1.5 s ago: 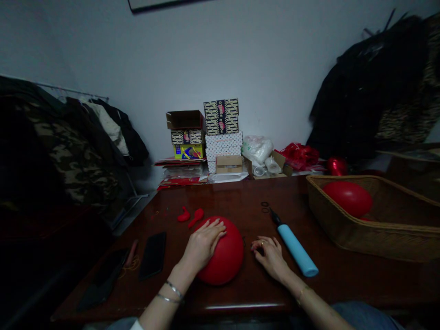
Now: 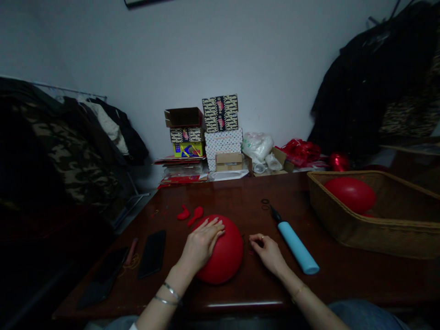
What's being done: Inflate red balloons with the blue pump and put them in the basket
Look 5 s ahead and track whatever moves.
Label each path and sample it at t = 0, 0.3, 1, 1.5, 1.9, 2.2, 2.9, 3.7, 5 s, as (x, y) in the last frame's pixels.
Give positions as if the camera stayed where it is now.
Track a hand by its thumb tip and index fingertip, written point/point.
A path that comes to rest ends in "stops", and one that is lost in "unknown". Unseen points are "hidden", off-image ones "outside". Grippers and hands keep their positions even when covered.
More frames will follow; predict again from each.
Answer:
thin rubber band: (247, 238) (246, 238) (226, 230) (228, 231) (228, 234) (229, 228) (228, 235) hidden hidden
left hand: (219, 234)/(226, 230) (220, 234)/(227, 229) (220, 234)/(226, 228) (221, 234)/(228, 228) (224, 236)/(231, 231) (224, 236)/(232, 230) (218, 233)/(226, 219) (215, 234)/(221, 215) (206, 241)/(216, 236)
right hand: (253, 241)/(250, 241) (251, 238)/(247, 237) (232, 233)/(226, 229) (235, 235)/(230, 237) (231, 238)/(234, 248) (234, 230)/(229, 220) (222, 241)/(225, 219) (214, 237)/(209, 236) (214, 243)/(210, 248)

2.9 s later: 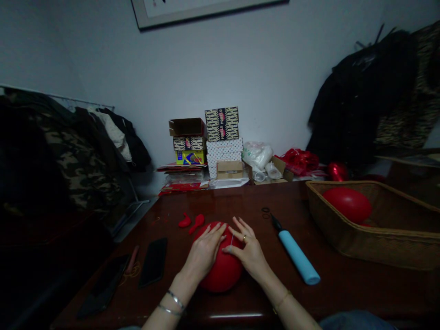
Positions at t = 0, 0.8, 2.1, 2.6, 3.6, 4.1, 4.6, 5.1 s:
inflated red balloon: (219, 259) (219, 263) (217, 260) (216, 263) (214, 264) (216, 266) (212, 276) (214, 262)
thin rubber band: (231, 242) hidden hidden hidden hidden (213, 256) (209, 252) (210, 246)
left hand: (221, 240)/(229, 227) (219, 241)/(225, 222) (211, 247)/(220, 242) (209, 249)/(221, 242) (210, 249)/(219, 245) (202, 255)/(210, 257) (203, 254)/(202, 263) (203, 240)/(206, 226)
right hand: (225, 248)/(228, 227) (217, 244)/(213, 243) (217, 250)/(213, 255) (217, 251)/(212, 255) (216, 253)/(212, 257) (215, 253)/(212, 255) (215, 247)/(212, 245) (219, 251)/(212, 241)

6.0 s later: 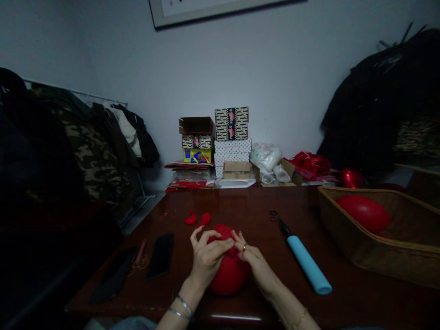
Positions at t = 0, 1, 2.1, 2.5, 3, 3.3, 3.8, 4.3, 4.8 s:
inflated red balloon: (226, 260) (225, 260) (227, 261) (228, 255) (233, 255) (235, 253) (236, 253) (235, 254) (229, 257)
left hand: (228, 246)/(236, 244) (214, 237)/(220, 234) (223, 245)/(227, 240) (217, 256)/(224, 246) (217, 252)/(223, 247) (212, 248)/(215, 246) (216, 257)/(223, 249) (216, 255)/(220, 250) (211, 250)/(213, 246)
right hand: (237, 249)/(228, 239) (234, 259)/(232, 265) (220, 250)/(218, 246) (225, 248)/(220, 248) (225, 249)/(220, 252) (225, 252)/(220, 255) (228, 251)/(226, 254) (225, 251)/(221, 255) (224, 253)/(218, 255)

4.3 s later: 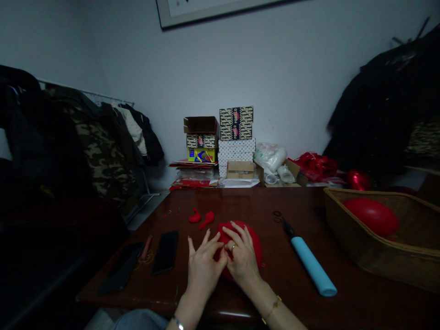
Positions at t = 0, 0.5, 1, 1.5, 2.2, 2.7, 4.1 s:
inflated red balloon: (239, 252) (233, 255) (230, 258) (231, 259) (232, 258) (249, 229) (368, 202)
left hand: (220, 252)/(225, 248) (215, 247)/(218, 243) (227, 258)/(223, 232) (221, 249)/(228, 236) (221, 245)/(228, 234) (242, 235)/(251, 224) (343, 215)/(354, 204)
right hand: (229, 248)/(225, 252) (228, 250)/(223, 252) (232, 246)/(224, 242) (230, 248)/(226, 245) (227, 273)/(236, 228) (249, 245)/(255, 215) (346, 222)/(372, 197)

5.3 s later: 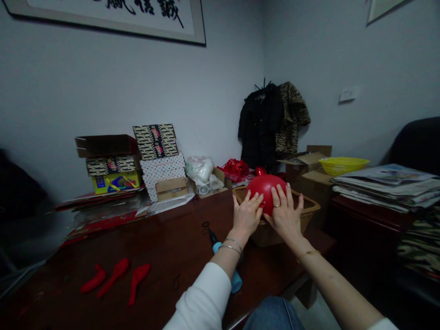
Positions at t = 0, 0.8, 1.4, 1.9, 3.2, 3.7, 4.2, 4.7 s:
inflated red balloon: (267, 195) (271, 199) (282, 197) (265, 205) stops
blue balloon pump: (221, 254) (221, 254) (221, 254) (221, 254) (221, 254) (221, 263) (188, 284) (182, 294)
small red balloon: (115, 274) (115, 274) (115, 274) (115, 274) (115, 274) (117, 273) (121, 278) (131, 278)
right hand: (265, 209)/(274, 188) (261, 210)/(264, 194) (260, 208)/(268, 194) (217, 229)/(223, 211) (213, 265)/(216, 246) (219, 269)/(219, 250) (191, 292)/(187, 269) (187, 303)/(180, 278)

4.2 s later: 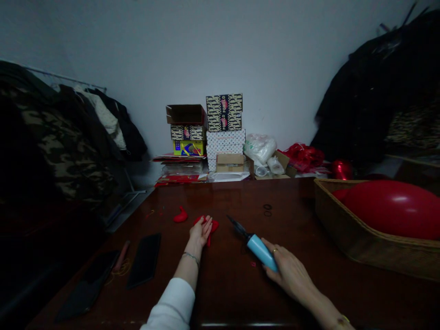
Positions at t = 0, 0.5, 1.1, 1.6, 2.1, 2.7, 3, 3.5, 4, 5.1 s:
blue balloon pump: (263, 254) (257, 260) (257, 260) (256, 262) (250, 260) (246, 258) (248, 261) (258, 271) (244, 255) (262, 274)
small red balloon: (200, 221) (208, 224) (213, 226) (219, 222) (214, 224) (207, 224) (191, 210) (190, 205) (202, 207) (190, 209)
left hand: (204, 218)/(204, 217) (217, 219)/(219, 218) (222, 219)/(228, 221) (221, 219)/(230, 220) (219, 215)/(223, 224) (213, 214)/(216, 222) (202, 208)/(204, 215) (199, 205)/(204, 209) (212, 210)/(216, 217) (200, 207)/(204, 215)
right hand: (270, 264)/(264, 241) (267, 272)/(257, 245) (265, 274)/(257, 246) (263, 273)/(254, 246) (258, 277)/(254, 242) (257, 271)/(249, 246) (262, 278)/(254, 251) (272, 293)/(266, 264) (256, 269)/(247, 244) (277, 296)/(268, 267)

